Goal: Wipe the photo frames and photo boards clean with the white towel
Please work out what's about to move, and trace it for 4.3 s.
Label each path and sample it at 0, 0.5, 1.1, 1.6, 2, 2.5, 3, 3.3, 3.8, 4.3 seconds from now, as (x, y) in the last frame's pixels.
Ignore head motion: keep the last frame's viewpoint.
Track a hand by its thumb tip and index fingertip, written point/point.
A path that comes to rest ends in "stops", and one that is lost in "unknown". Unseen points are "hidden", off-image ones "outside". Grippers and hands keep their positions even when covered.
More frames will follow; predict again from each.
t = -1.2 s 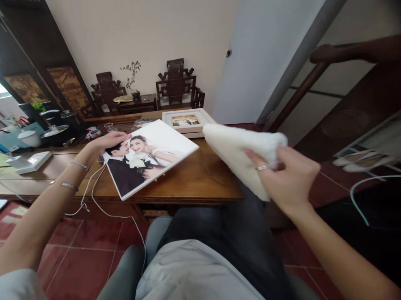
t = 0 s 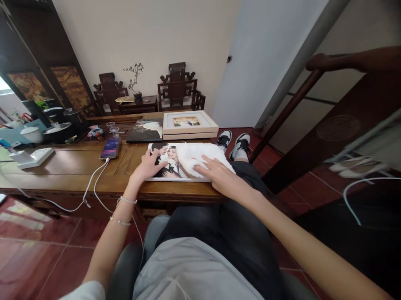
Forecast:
white towel: (202, 158) (201, 139) (197, 165) (191, 144) (194, 154) (196, 160) (190, 150) (197, 165) (186, 145) (197, 172)
left hand: (165, 162)/(160, 154) (156, 165)/(156, 155) (155, 166)/(157, 156) (152, 162)/(156, 154) stops
right hand: (220, 179)/(190, 171) (210, 154)/(192, 146) (218, 182)/(191, 172) (203, 155)/(185, 144) (209, 167)/(188, 157) (211, 178)/(189, 171) (201, 165)/(183, 160) (211, 185)/(187, 180) (200, 157)/(181, 154) (217, 192)/(191, 188)

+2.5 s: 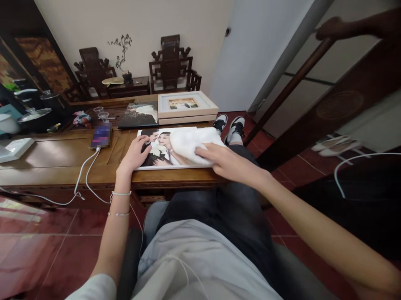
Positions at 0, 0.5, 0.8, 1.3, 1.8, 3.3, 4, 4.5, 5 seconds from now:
white towel: (195, 144) (188, 134) (196, 150) (183, 129) (196, 158) (178, 147) (172, 138) (192, 140) (171, 159)
right hand: (214, 162)/(190, 156) (202, 148)/(182, 144) (215, 169)/(188, 165) (202, 139)/(180, 137) (222, 176)/(193, 173) (190, 160)/(168, 157) (171, 153)/(160, 150) (193, 155)/(184, 153) (185, 175)/(178, 180)

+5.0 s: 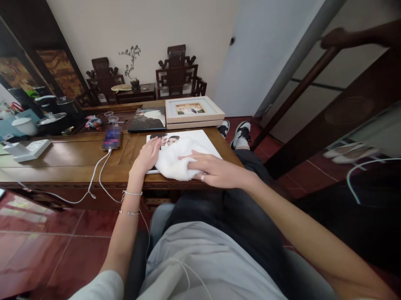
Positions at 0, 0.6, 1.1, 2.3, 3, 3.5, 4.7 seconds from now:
white towel: (182, 159) (160, 131) (197, 132) (202, 157) (203, 150) (194, 134) (192, 134)
left hand: (159, 140)/(163, 139) (162, 149)/(164, 145) stops
right hand: (195, 174)/(188, 179) (157, 134)/(152, 133) (201, 140)/(194, 140) (214, 169)/(211, 175) (210, 163)/(206, 167) (199, 143)/(191, 143) (193, 145)/(185, 145)

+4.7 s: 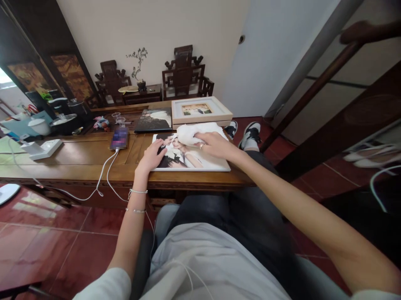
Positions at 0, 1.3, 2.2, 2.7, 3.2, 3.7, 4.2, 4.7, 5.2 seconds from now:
white towel: (199, 134) (191, 153) (199, 154) (177, 151) (200, 140) (169, 130) (209, 148) (206, 134) (209, 155)
left hand: (166, 149)/(167, 142) (162, 148)/(167, 141) (161, 147)/(166, 141) (156, 134)/(161, 131) (163, 148)/(168, 143) stops
right hand: (199, 145)/(191, 145) (192, 167)/(182, 168) (205, 169)/(194, 170) (176, 164)/(166, 166) (204, 152)/(196, 153) (165, 134)/(161, 134) (214, 158)/(208, 161) (204, 135)/(197, 133) (217, 167)/(212, 171)

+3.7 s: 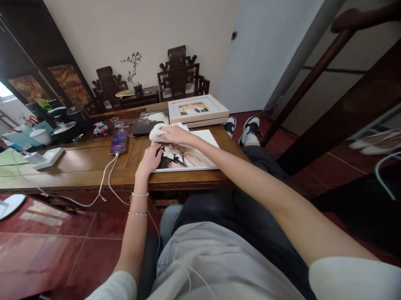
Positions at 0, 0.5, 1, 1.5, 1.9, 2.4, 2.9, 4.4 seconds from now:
white towel: (166, 133) (206, 147) (203, 134) (207, 154) (199, 136) (205, 159) (198, 132) (192, 154)
right hand: (162, 136)/(159, 137) (211, 157)/(207, 160) (200, 135)/(194, 133) (215, 165)/(211, 170) (203, 143)/(194, 142) (212, 171)/(208, 175) (195, 136)/(188, 134) (200, 166)/(193, 169)

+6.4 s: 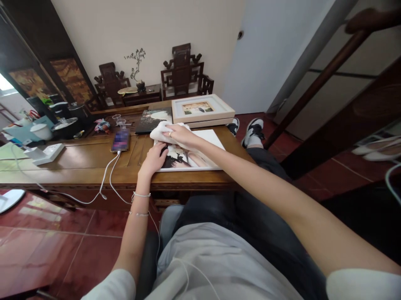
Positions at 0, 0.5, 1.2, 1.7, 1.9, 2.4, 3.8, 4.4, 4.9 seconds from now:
white towel: (167, 133) (209, 135) (209, 130) (220, 161) (220, 159) (209, 132) (210, 161) (194, 137) (193, 144)
right hand: (164, 134)/(160, 134) (212, 142)/(208, 142) (204, 131)/(199, 129) (230, 175)/(234, 180) (230, 171)/(233, 177) (206, 137)/(201, 136) (211, 177)/(203, 179) (191, 146)/(185, 146) (192, 155)/(184, 156)

